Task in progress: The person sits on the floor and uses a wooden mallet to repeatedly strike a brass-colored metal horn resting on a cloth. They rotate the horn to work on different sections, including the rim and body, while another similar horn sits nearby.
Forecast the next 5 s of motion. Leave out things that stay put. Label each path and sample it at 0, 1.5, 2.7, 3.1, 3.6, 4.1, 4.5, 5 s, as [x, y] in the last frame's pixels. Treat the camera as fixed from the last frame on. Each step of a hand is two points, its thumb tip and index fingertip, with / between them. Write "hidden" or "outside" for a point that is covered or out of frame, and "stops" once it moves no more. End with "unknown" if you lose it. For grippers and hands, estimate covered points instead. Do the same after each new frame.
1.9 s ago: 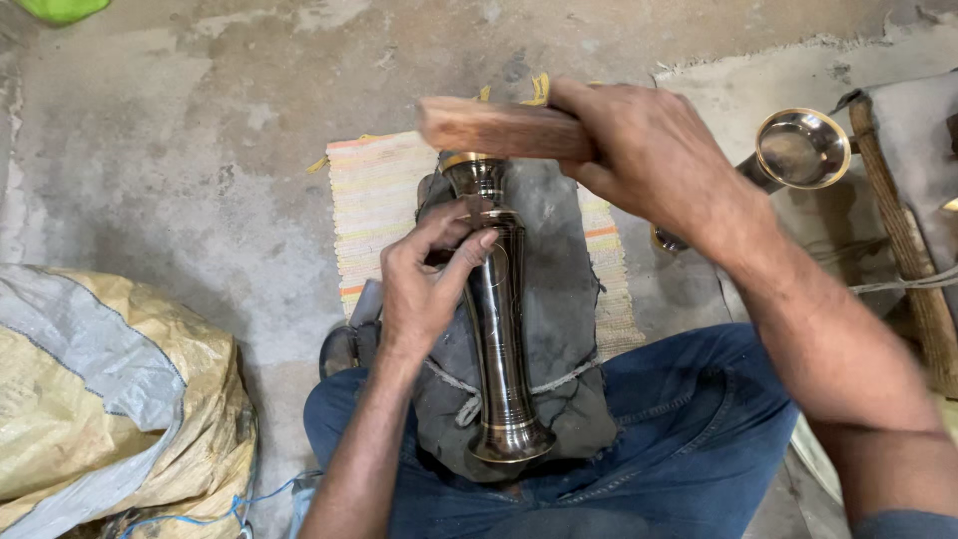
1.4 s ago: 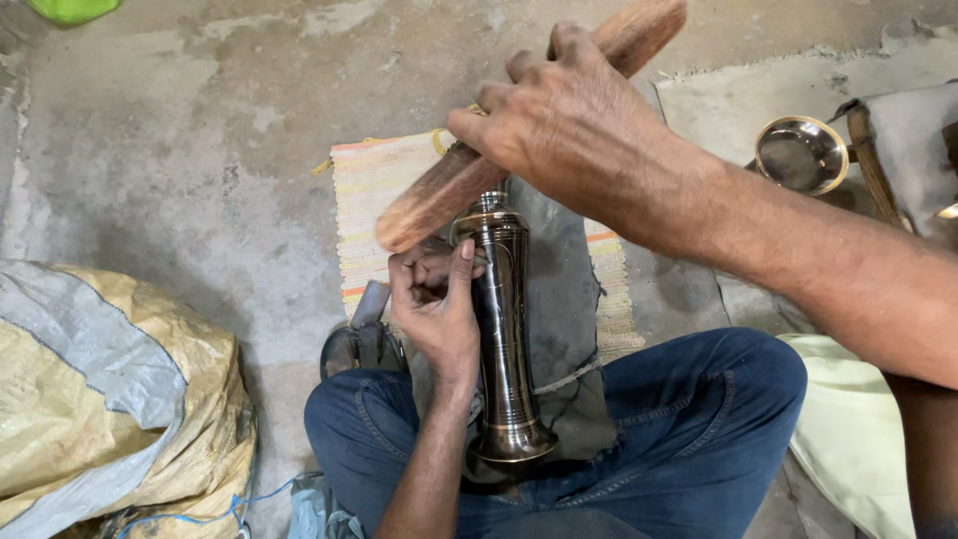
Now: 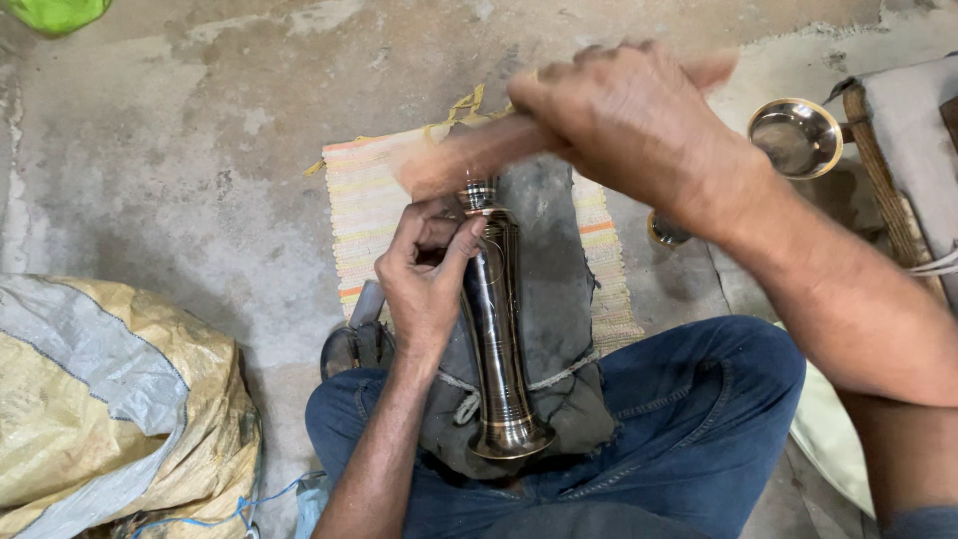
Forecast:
wooden stick mallet: [557, 126] [616, 230] [623, 232] [581, 170] [483, 111] [508, 131] [535, 124] [528, 135]
small metal chisel: [452, 222] [532, 238] [527, 239] [484, 215] [433, 217] [439, 235] [440, 242] [448, 238]
left hand: [476, 228]/[453, 205] [528, 262]/[542, 227] [515, 260]/[530, 226] [489, 239]/[484, 199] [456, 230]/[435, 206] [456, 241]/[432, 218] [457, 246]/[433, 225] [471, 247]/[444, 226]
right hand: [548, 122]/[547, 103] [616, 236]/[630, 222] [626, 225]/[630, 218] [602, 176]/[606, 152] [509, 133]/[509, 96] [508, 149]/[480, 109] [517, 121]/[488, 104] [535, 138]/[515, 119]

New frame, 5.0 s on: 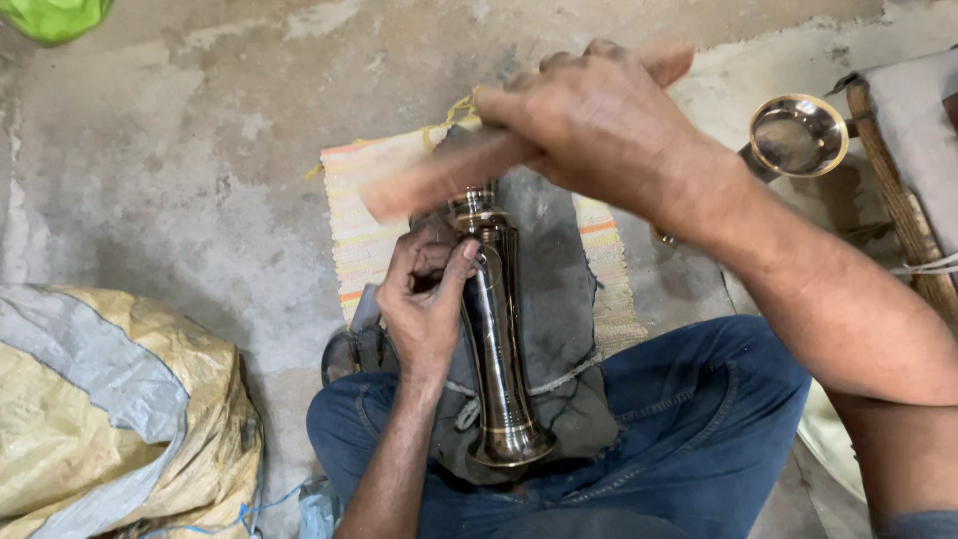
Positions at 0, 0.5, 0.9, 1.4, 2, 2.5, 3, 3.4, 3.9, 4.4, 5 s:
wooden stick mallet: [527, 133] [611, 165] [631, 227] [613, 253] [677, 150] [652, 213] [581, 187] [514, 136] [437, 134] [503, 153] [486, 120]
small metal chisel: [446, 240] [516, 223] [529, 252] [523, 271] [481, 219] [515, 251] [457, 241] [437, 240] [418, 259] [430, 263] [437, 243]
left hand: [469, 249]/[442, 228] [514, 254]/[511, 211] [520, 280]/[532, 244] [515, 295]/[532, 260] [483, 252]/[484, 206] [500, 277]/[511, 238] [477, 260]/[470, 229] [447, 247]/[426, 214] [434, 264]/[423, 257] [454, 257]/[435, 247] [460, 250]/[437, 237]
right hand: [534, 137]/[513, 117] [591, 198]/[615, 187] [607, 233]/[629, 229] [613, 238]/[628, 231] [604, 187]/[617, 197] [613, 206]/[641, 197] [600, 199]/[594, 168] [524, 136]/[484, 119] [440, 141]/[413, 122] [491, 159]/[467, 145] [511, 141]/[507, 99]

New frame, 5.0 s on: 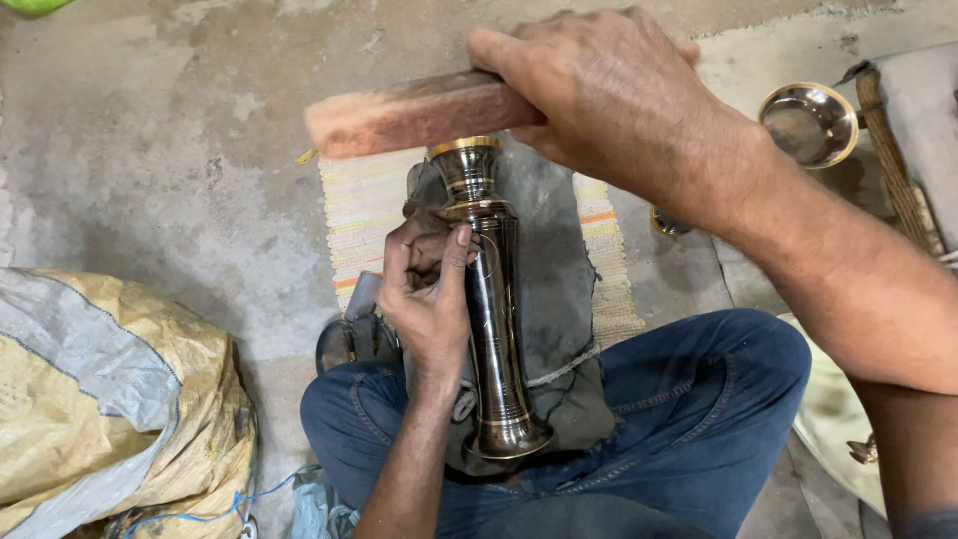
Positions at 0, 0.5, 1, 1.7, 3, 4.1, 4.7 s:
wooden stick mallet: [491, 100] [587, 137] [645, 159] [609, 238] [563, 171] [651, 194] [651, 131]
small metal chisel: [437, 228] [479, 207] [523, 202] [530, 240] [501, 205] [531, 217] [511, 197]
left hand: [460, 235]/[438, 222] [491, 227]/[471, 202] [523, 232]/[518, 185] [526, 262]/[541, 225] [505, 228]/[501, 185] [518, 243]/[530, 213] [504, 230]/[504, 190]
right hand: [515, 122]/[513, 78] [591, 145]/[584, 111] [610, 191]/[639, 154] [602, 235]/[619, 222] [561, 228]/[582, 174] [614, 203]/[639, 185] [611, 161]/[647, 135]

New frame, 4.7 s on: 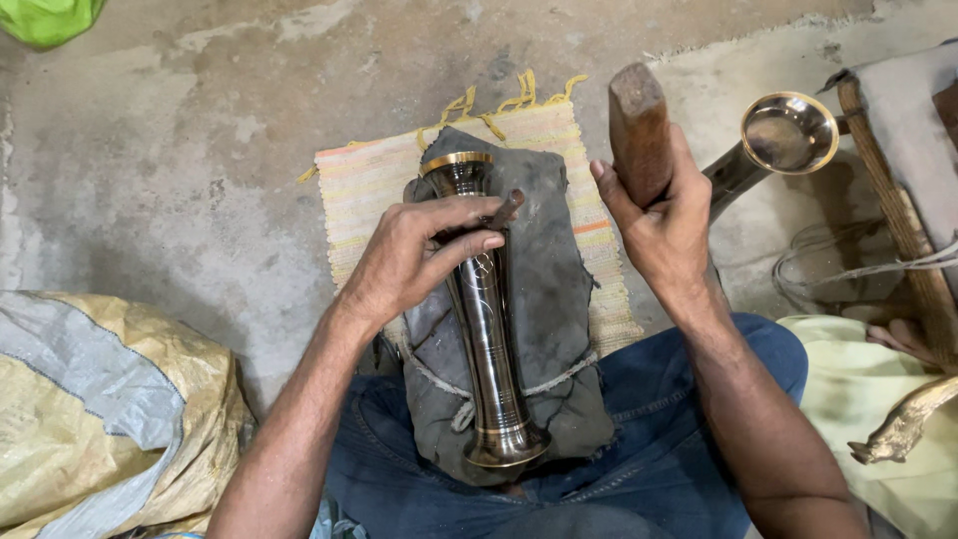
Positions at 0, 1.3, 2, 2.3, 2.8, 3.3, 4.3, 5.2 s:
wooden stick mallet: [641, 144] [463, 125] [478, 185] [512, 191] [487, 204] [508, 181] [567, 204] [639, 268]
small metal chisel: [503, 213] [432, 227] [363, 253] [412, 228] [421, 279] [442, 296] [488, 263] [531, 296]
left hand: [496, 246]/[497, 206] [453, 240]/[432, 217] [376, 254]/[379, 241] [421, 243]/[416, 233] [434, 279]/[428, 259] [463, 300]/[444, 293] [491, 294]/[479, 255] [521, 323]/[536, 285]
right hand: [601, 175]/[637, 148] [483, 150]/[470, 96] [470, 243]/[488, 153] [500, 259]/[499, 173] [474, 256]/[489, 182] [514, 225]/[531, 178] [581, 232]/[596, 205] [603, 270]/[626, 254]

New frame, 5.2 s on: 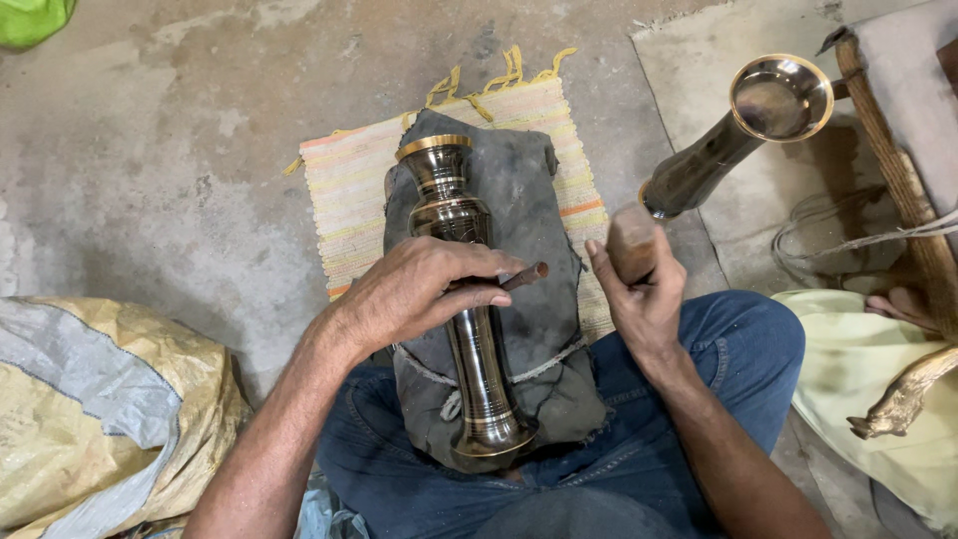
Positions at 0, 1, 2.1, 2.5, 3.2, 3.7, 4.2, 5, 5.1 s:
wooden stick mallet: [632, 247] [509, 187] [516, 180] [516, 170] [583, 218] [642, 228] [632, 224] [639, 205] [581, 227]
small metal chisel: [516, 280] [433, 286] [435, 277] [453, 253] [510, 247] [526, 256] [495, 233] [507, 248] [493, 243]
left hand: [507, 308]/[523, 269] [453, 288]/[431, 275] [460, 279]/[438, 272] [471, 270]/[447, 248] [511, 275]/[508, 241] [524, 279]/[529, 243] [498, 263]/[490, 218] [500, 276]/[506, 237] [491, 272]/[492, 231]
right hand: [594, 250]/[618, 233] [512, 187]/[489, 168] [528, 178]/[491, 144] [548, 188]/[552, 154] [592, 230]/[603, 208] [598, 251]/[610, 253] [596, 240]/[614, 221] [599, 226]/[621, 210] [595, 232]/[601, 213]

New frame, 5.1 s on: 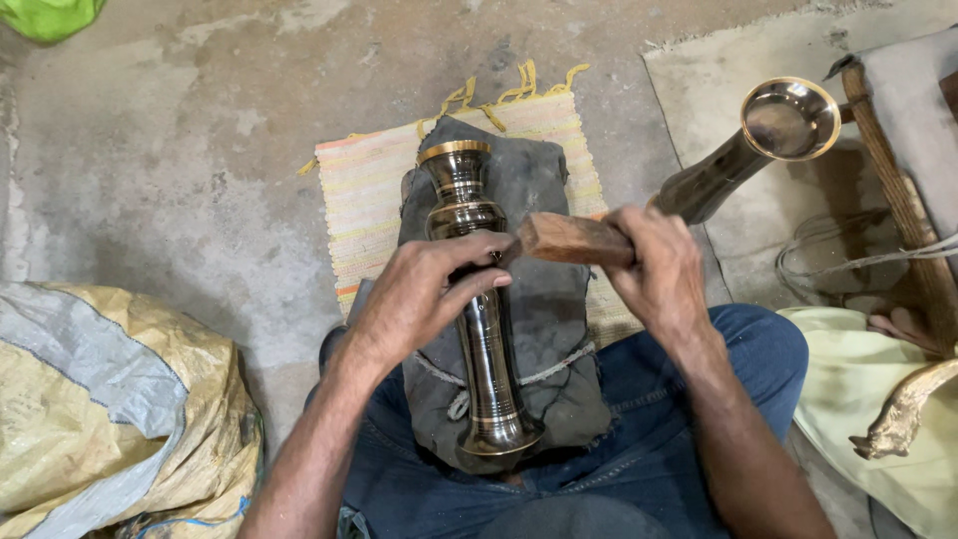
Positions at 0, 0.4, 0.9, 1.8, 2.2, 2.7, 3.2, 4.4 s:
wooden stick mallet: [590, 241] [553, 200] [524, 188] [558, 188] [571, 209] [591, 208] [612, 232] [639, 275]
small metal chisel: [506, 255] [454, 268] [452, 268] [454, 269] [468, 271] [495, 258] [544, 266] [557, 288]
left hand: [503, 282]/[505, 242] [475, 279]/[451, 252] [471, 287]/[449, 260] [481, 283]/[458, 264] [484, 279]/[465, 259] [523, 275]/[506, 238] [541, 294]/[547, 258] [547, 315]/[550, 284]
right hand: [604, 247]/[611, 228] [557, 203]/[548, 179] [539, 200]/[524, 169] [555, 205]/[550, 170] [575, 211]/[556, 185] [603, 238]/[620, 206] [611, 258]/[630, 237] [618, 285]/[639, 265]

